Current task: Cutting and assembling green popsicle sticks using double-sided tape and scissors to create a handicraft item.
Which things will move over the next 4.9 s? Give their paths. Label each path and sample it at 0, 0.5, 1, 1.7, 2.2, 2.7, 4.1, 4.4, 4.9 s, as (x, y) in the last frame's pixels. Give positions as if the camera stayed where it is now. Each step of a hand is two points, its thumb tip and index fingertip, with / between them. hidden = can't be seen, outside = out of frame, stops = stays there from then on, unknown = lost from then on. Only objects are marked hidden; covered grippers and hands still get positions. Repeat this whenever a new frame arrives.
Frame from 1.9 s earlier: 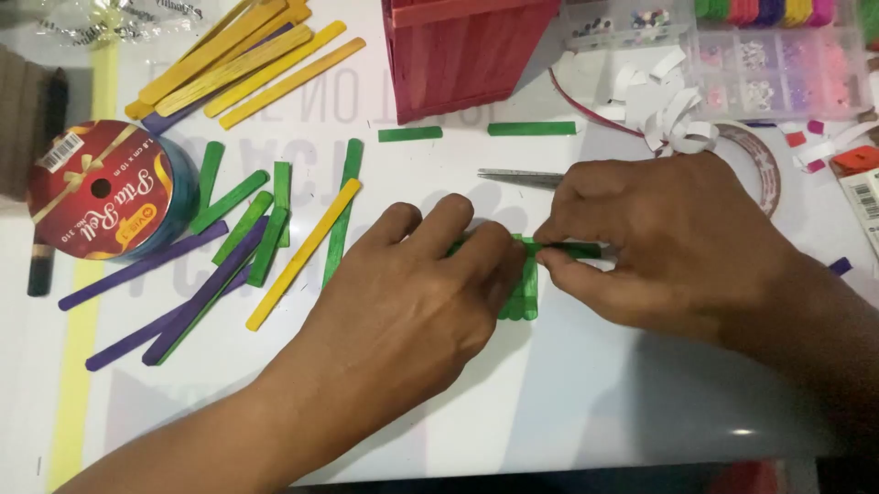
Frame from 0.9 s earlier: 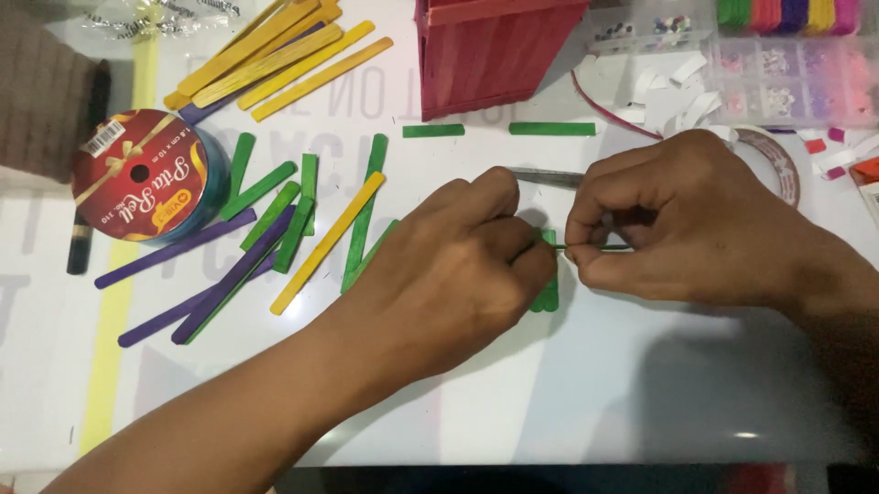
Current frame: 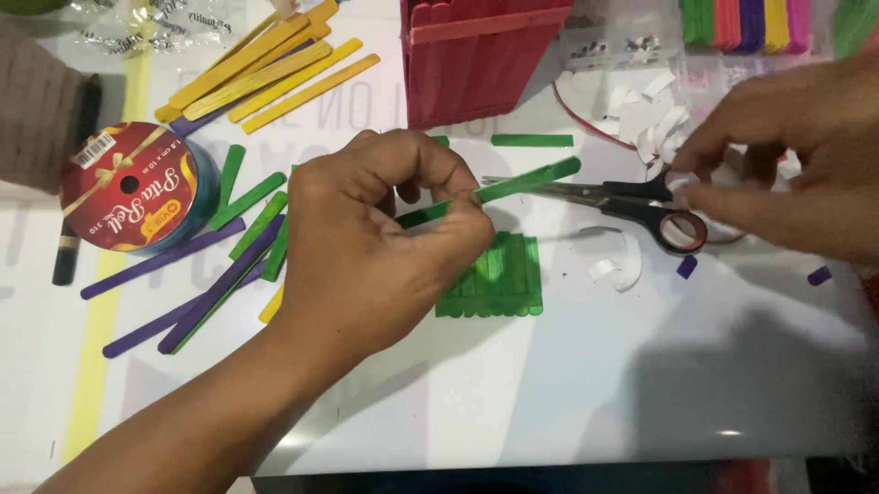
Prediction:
green popsicle stick: (488, 193) (461, 155) (416, 119) (450, 136) (476, 151) (477, 156) (497, 170) (499, 178) (499, 181)
black-handled scissors: (611, 200) (610, 195) (620, 187) (568, 219) (544, 221) (540, 225) (555, 227) (554, 228) (548, 230)
left hand: (458, 216)/(464, 215) (437, 179)/(441, 177) (391, 144)/(396, 155) (429, 165)/(433, 170) (447, 190)/(458, 189) (451, 189)/(462, 192) (474, 207)/(475, 214) (478, 214)/(479, 221) (474, 222)/(479, 223)
right hand: (677, 193)/(678, 173) (667, 225)/(655, 154) (658, 265)/(638, 206) (621, 328)/(563, 231) (580, 332)/(531, 223) (567, 340)/(536, 236) (573, 346)/(552, 256) (563, 354)/(569, 273) (549, 333)/(573, 286)

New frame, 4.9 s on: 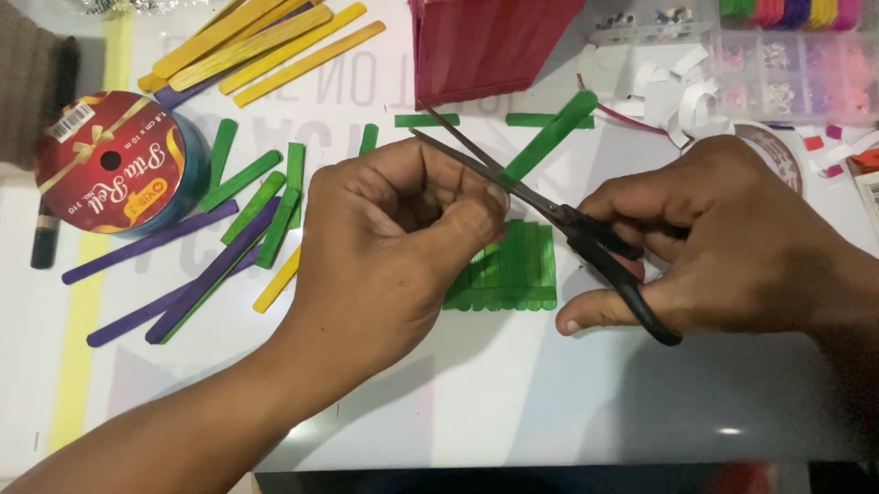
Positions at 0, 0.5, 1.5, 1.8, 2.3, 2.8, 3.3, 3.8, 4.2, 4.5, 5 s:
green popsicle stick: (522, 165) (419, 100) (522, 292) (505, 279) (508, 168) (527, 244) (541, 246) (498, 237) (502, 235) (508, 236) (510, 238)
black-handled scissors: (566, 220) (625, 183) (552, 240) (596, 193) (620, 149) (607, 149) stops
short green stick piece: (549, 121) (549, 121) (549, 121) (549, 121) (532, 109) stops
left hand: (491, 209)/(497, 212) (424, 101)/(423, 105) (597, 373)/(560, 211) (577, 416)/(569, 179) (502, 189)/(517, 124) (525, 260)/(527, 249) (531, 258)/(525, 266) (424, 221)/(443, 231) (437, 218)/(429, 242) (447, 234)/(414, 261) (435, 235)/(429, 268)
right hand: (565, 330)/(592, 280) (653, 300)/(653, 184) (518, 367)/(602, 299) (640, 324)/(606, 218) (687, 182)/(662, 141) (572, 267)/(566, 255) (556, 251)/(576, 250) (540, 252)/(545, 229) (540, 248)/(545, 230) (537, 245)/(544, 232) (555, 240)/(564, 239)

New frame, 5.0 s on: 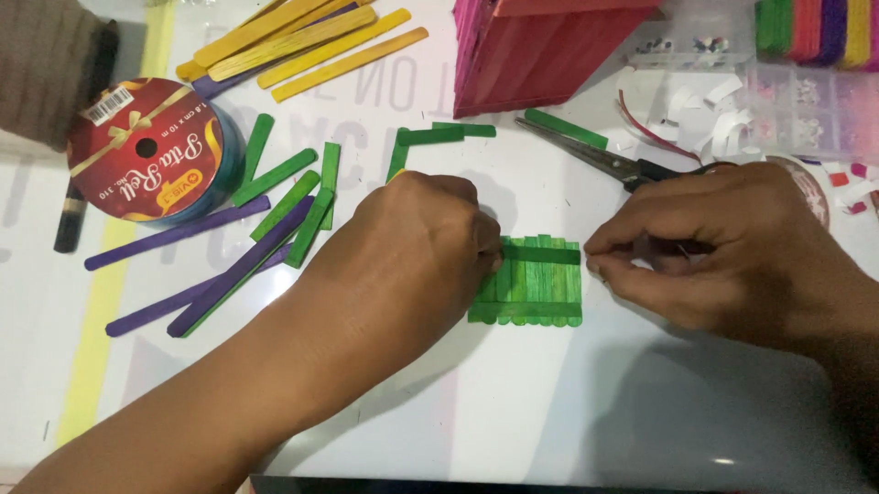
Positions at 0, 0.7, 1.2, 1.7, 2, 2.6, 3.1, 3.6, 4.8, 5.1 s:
green popsicle stick: (538, 255) (523, 257) (533, 257) (539, 255) (538, 255) (542, 254) (564, 252) (551, 251) (554, 256) (557, 257)
left hand: (463, 247)/(454, 280) (411, 255)/(459, 277) (413, 270)/(441, 287) (424, 278)/(452, 304) (445, 280)/(466, 306) (490, 312)/(508, 285) (498, 283)/(517, 258) (493, 290)/(509, 271) (518, 277)/(494, 291) (521, 279)/(480, 300)
right hand: (585, 261)/(595, 261) (567, 257)/(573, 263) (571, 251)/(574, 263) (575, 255)/(572, 260) (570, 261)/(566, 251) (617, 283)/(569, 251) (638, 243)/(586, 239) (608, 258)/(570, 252) (567, 312)/(635, 304) (782, 102)/(814, 113)

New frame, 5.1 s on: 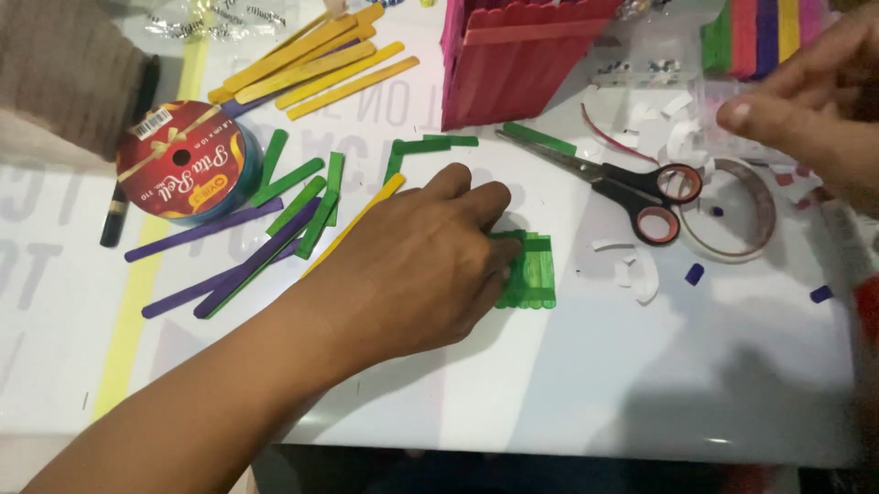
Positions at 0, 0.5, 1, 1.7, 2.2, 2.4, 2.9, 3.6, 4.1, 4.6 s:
green popsicle stick: (529, 244) (530, 242) (536, 242) (569, 194) (538, 126) (531, 111) (485, 88) (583, 103) (575, 102) (530, 68)
double-sided tape roll: (722, 209) (724, 212) (728, 208) (796, 205) (654, 207) (622, 226) (699, 212) (649, 253) (636, 253) (654, 210)
left hand: (499, 263)/(464, 284) (487, 243)/(476, 261) (498, 228)/(496, 241) (516, 213)/(566, 144) (594, 250)/(569, 102) (582, 239)/(550, 79) (544, 168)/(513, 59) (662, 319)/(613, 105) (636, 306)/(600, 69) (601, 256)/(527, 27)
right hand: (718, 112)/(746, 120) (710, 284)/(734, 188) (695, 277)/(722, 188) (822, 295)/(758, 60) (657, 296)/(638, 105) (635, 311)/(606, 144) (725, 304)/(691, 52) (664, 333)/(621, 92) (665, 332)/(650, 86) (645, 299)/(672, 74)

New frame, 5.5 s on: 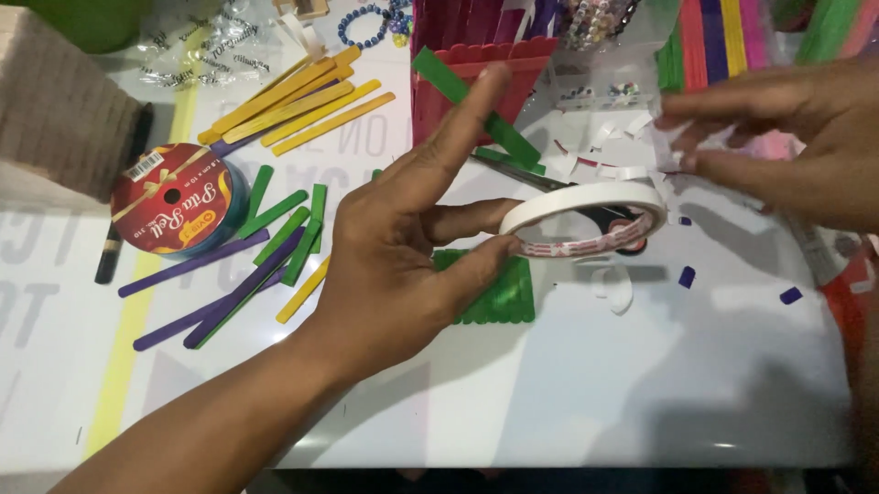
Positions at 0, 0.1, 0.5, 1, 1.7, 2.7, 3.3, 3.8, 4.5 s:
green popsicle stick: (477, 108) (484, 119) (522, 157) (566, 225) (543, 224) (541, 262) (541, 278) (527, 271) (529, 269)
double-sided tape roll: (584, 220) (588, 220) (597, 252) (579, 299) (596, 293) (602, 289) (581, 275) (556, 258) (574, 273)
left hand: (513, 244)/(488, 90) (523, 241)/(500, 108) (566, 307)/(550, 155) (558, 323)/(587, 229) (548, 319)/(570, 226) (557, 321)/(547, 317) (571, 340)/(554, 321) (566, 323)/(551, 306) (557, 328)/(546, 307)
right hand: (684, 149)/(651, 105) (703, 157)/(659, 102) (598, 292)/(598, 277) (608, 321)/(596, 284) (638, 328)/(623, 298) (639, 339)/(624, 300) (619, 345)/(610, 298) (576, 343)/(569, 303) (623, 328)/(619, 283)

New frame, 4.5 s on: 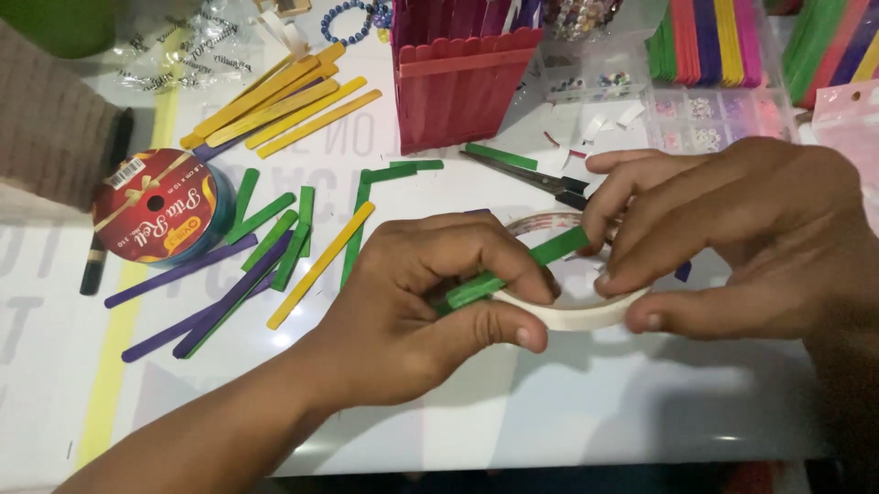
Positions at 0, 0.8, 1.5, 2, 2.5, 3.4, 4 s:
double-sided tape roll: (566, 272) (558, 271) (585, 291) (568, 263) stops
left hand: (549, 329)/(538, 307) (550, 317)/(541, 292) (532, 316)/(537, 307) (536, 307)/(535, 294) (549, 310)/(535, 295) (548, 319)/(530, 291) (532, 308)/(531, 291)
right hand: (618, 326)/(613, 280) (598, 315)/(587, 281) (642, 328)/(636, 298) (621, 317)/(616, 277) (593, 328)/(605, 302) (592, 319)/(592, 288) (611, 291)/(589, 277)

